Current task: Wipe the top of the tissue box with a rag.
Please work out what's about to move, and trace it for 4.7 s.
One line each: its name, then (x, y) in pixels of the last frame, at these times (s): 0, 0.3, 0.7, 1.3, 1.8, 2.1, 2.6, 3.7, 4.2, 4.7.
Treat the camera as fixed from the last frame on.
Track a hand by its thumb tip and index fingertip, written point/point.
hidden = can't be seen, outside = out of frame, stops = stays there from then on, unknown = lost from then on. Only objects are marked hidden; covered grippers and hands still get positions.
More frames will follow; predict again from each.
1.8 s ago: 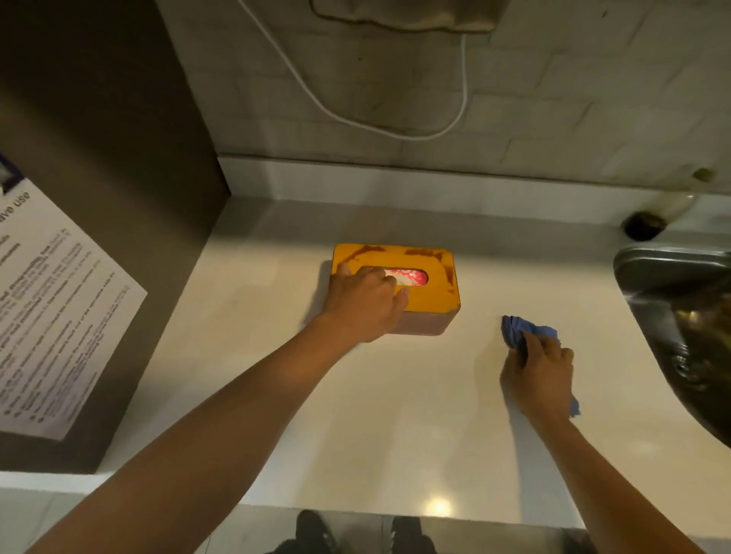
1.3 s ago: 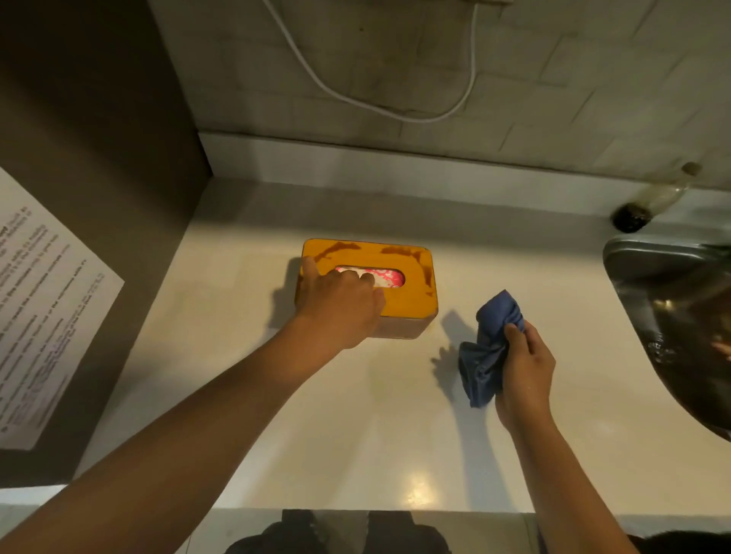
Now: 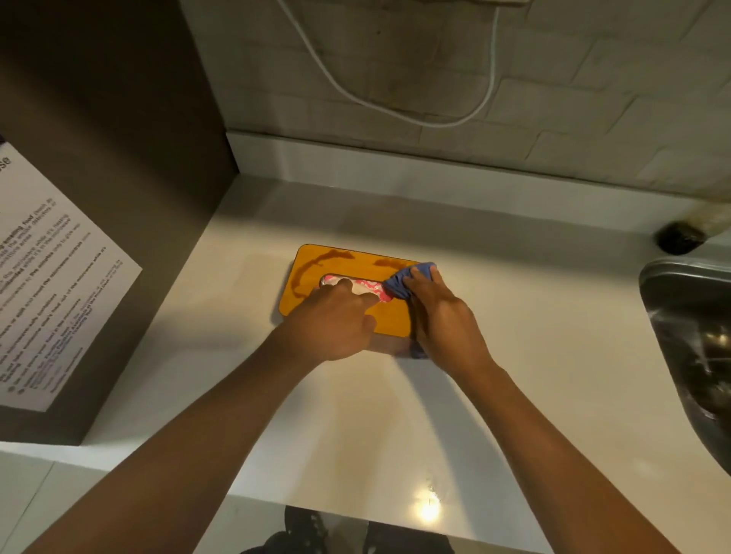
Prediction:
brown tissue box with orange lid: (354, 297) (354, 296) (351, 293) (348, 293) (354, 294) (350, 296) (345, 297) (348, 312) (348, 298) (351, 295)
blue rag: (412, 286) (412, 286) (397, 265) (407, 264) (400, 266) (384, 259) (350, 255) (309, 232) (258, 191) (316, 253)
left hand: (367, 313)/(371, 296) (372, 316)/(375, 293) (373, 318)/(374, 291) (374, 318)/(371, 292) (379, 320)/(369, 298) (383, 324)/(372, 314) (384, 322)/(366, 319) (313, 217)/(309, 211) (256, 203)/(247, 190) (311, 251)/(319, 254)
right hand: (406, 310)/(405, 278) (423, 313)/(411, 278) (404, 278)/(397, 260) (376, 262)/(385, 271) (393, 278)/(395, 267) (354, 268)/(345, 253) (331, 272)/(321, 248) (320, 200)/(303, 191) (373, 273)/(380, 248) (370, 289)/(375, 267)

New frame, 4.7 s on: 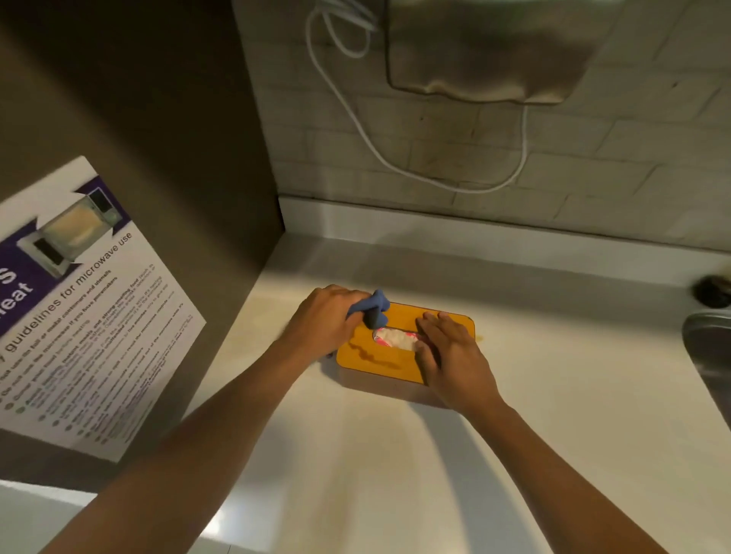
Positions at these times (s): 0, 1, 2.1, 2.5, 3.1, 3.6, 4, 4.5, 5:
blue rag: (369, 308) (364, 325) (377, 378) (362, 370) (454, 381) (483, 388) (425, 326) (464, 334) (470, 337)
left hand: (363, 307)/(370, 309) (354, 342)/(377, 328) (418, 441)/(423, 398) (388, 405)/(400, 367) (443, 384)/(463, 369) (433, 371)/(422, 347) (393, 385)/(384, 367) (392, 382)/(387, 340) (406, 370)/(385, 351)
right hand: (419, 343)/(422, 322) (421, 344)/(422, 321) (438, 330)/(424, 317) (441, 328)/(425, 315) (470, 311)/(446, 303) (483, 345)/(479, 356) (387, 328)/(384, 313) (430, 329)/(429, 310) (449, 333)/(440, 312)

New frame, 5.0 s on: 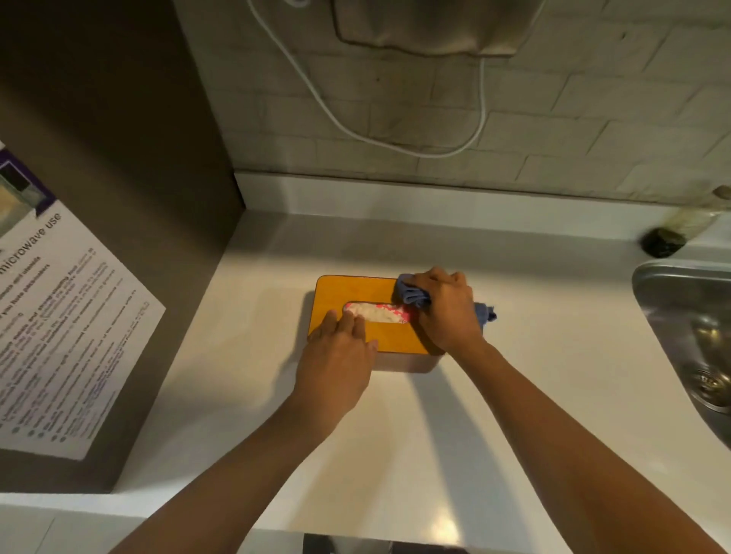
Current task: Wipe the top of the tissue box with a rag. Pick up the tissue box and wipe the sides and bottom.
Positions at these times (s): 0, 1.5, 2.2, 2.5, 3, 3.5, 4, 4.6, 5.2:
brown tissue box with orange lid: (379, 321) (378, 308) (380, 298) (372, 307) (370, 311) (365, 308) (378, 282) (383, 308) (373, 285)
blue rag: (439, 302) (480, 290) (497, 268) (416, 240) (409, 243) (398, 261) (347, 356) (441, 269) (369, 290)
left hand: (377, 338)/(356, 322) (352, 266)/(376, 288) (356, 240)/(375, 268) (374, 237)/(387, 261) (375, 229)/(387, 250) (369, 239)/(384, 257) (354, 234)/(363, 262) (366, 251)/(389, 266) (336, 247)/(365, 254)
right hand: (418, 299)/(408, 280) (495, 262)/(494, 254) (511, 251)/(511, 240) (419, 260)/(412, 222) (417, 241)/(403, 206) (406, 263)/(393, 231) (350, 374)/(330, 338) (454, 228)/(441, 203) (375, 297)/(370, 265)

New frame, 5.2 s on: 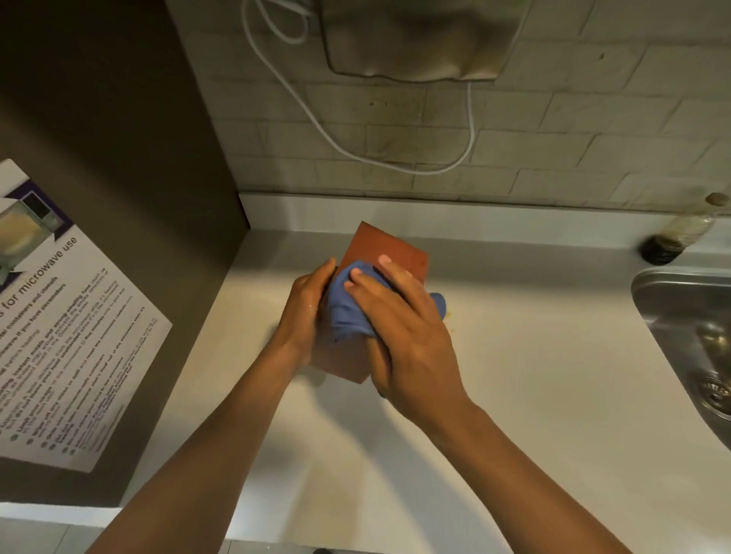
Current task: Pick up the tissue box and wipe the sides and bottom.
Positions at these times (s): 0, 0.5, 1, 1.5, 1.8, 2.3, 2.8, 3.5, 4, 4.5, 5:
brown tissue box with orange lid: (368, 297) (365, 281) (353, 289) (370, 285) (362, 289) (359, 287) (355, 288) (350, 287) (364, 276) (359, 277) (349, 262)
blue rag: (361, 302) (338, 289) (385, 291) (362, 304) (393, 324) (398, 307) (373, 301) (370, 311) (407, 318) (383, 324) (350, 307)
left hand: (331, 262)/(359, 268) (317, 298)/(346, 299) (325, 260)/(347, 273) (321, 302)/(333, 292) (341, 265)/(358, 285) (336, 261)/(353, 277) (339, 283)/(351, 316) (330, 279)/(349, 309) (346, 273)/(353, 281) (368, 247)/(364, 269) (340, 296)/(340, 257)
right hand: (366, 308)/(361, 278) (329, 315)/(321, 262) (393, 238)/(389, 202) (363, 300)/(362, 255) (410, 293)/(411, 248) (413, 258)/(412, 217) (376, 281)/(372, 234) (386, 269)/(381, 223) (434, 279)/(444, 233) (407, 294)/(404, 256) (365, 305)/(358, 268)

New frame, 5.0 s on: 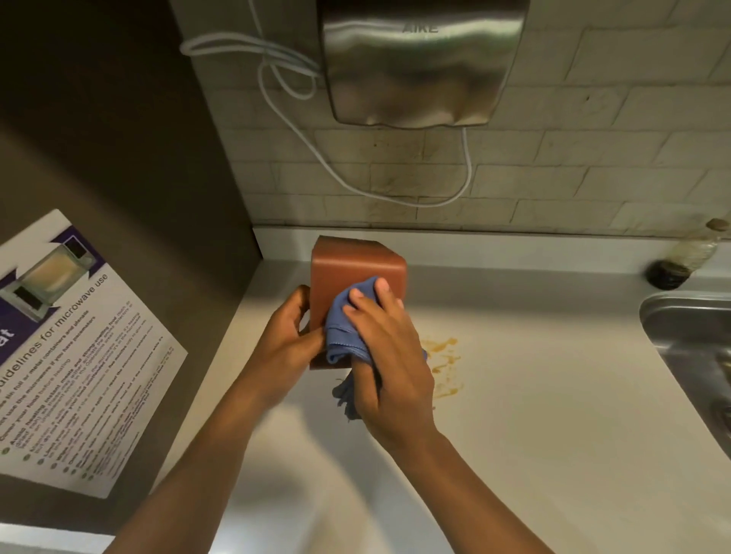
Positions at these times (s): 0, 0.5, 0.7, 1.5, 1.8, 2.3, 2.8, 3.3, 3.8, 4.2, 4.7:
brown tissue box with orange lid: (352, 295) (347, 321) (350, 329) (356, 326) (347, 329) (364, 313) (375, 323) (375, 334) (360, 340) (364, 335) (394, 333)
blue rag: (352, 337) (394, 338) (385, 344) (351, 360) (355, 309) (328, 315) (322, 329) (329, 337) (362, 291) (418, 269) (466, 305)
left hand: (343, 327)/(344, 290) (345, 366)/(335, 320) (348, 360)/(341, 319) (307, 357)/(318, 343) (302, 367)/(317, 328) (285, 325)/(311, 332) (311, 333)/(327, 318) (311, 347)/(325, 316) (307, 342)/(324, 327) (308, 346)/(330, 333) (330, 326)/(352, 342)
right hand: (366, 336)/(359, 301) (416, 310)/(406, 282) (399, 346)/(382, 320) (356, 386)/(342, 344) (363, 318)/(348, 278) (337, 333)/(319, 290) (336, 352)/(315, 307) (335, 359)/(315, 321) (362, 313)/(345, 282) (422, 255)/(404, 235) (447, 307)/(434, 302)

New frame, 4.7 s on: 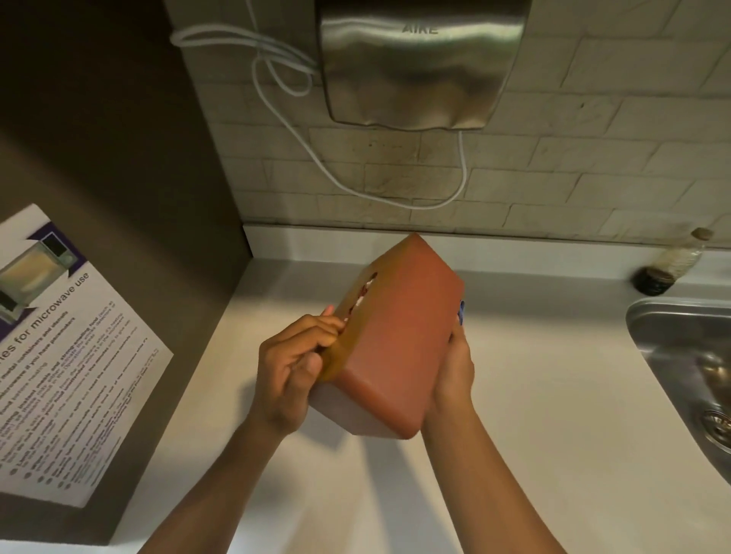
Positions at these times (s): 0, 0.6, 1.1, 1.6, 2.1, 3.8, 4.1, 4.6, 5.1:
brown tissue box with orange lid: (388, 338) (373, 337) (355, 338) (351, 319) (352, 321) (359, 336) (344, 344) (359, 353) (350, 365)
blue rag: (460, 311) (443, 315) (438, 331) (428, 335) (420, 293) (345, 338) (390, 301) (453, 359) (413, 340)
left hand: (324, 332)/(345, 348) (335, 259)/(360, 302) (271, 304)/(318, 331) (268, 285)/(293, 326) (285, 293)/(317, 319) (304, 299)/(326, 305) (289, 303)/(318, 329) (289, 309)/(326, 313) (299, 314)/(334, 322)
right hand: (441, 312)/(429, 306) (452, 303)/(441, 283) (462, 300)/(441, 293) (426, 308)/(414, 291) (425, 304)/(424, 256) (354, 366)/(337, 315) (393, 294)/(382, 253) (484, 293)/(494, 269) (436, 302)/(437, 263)

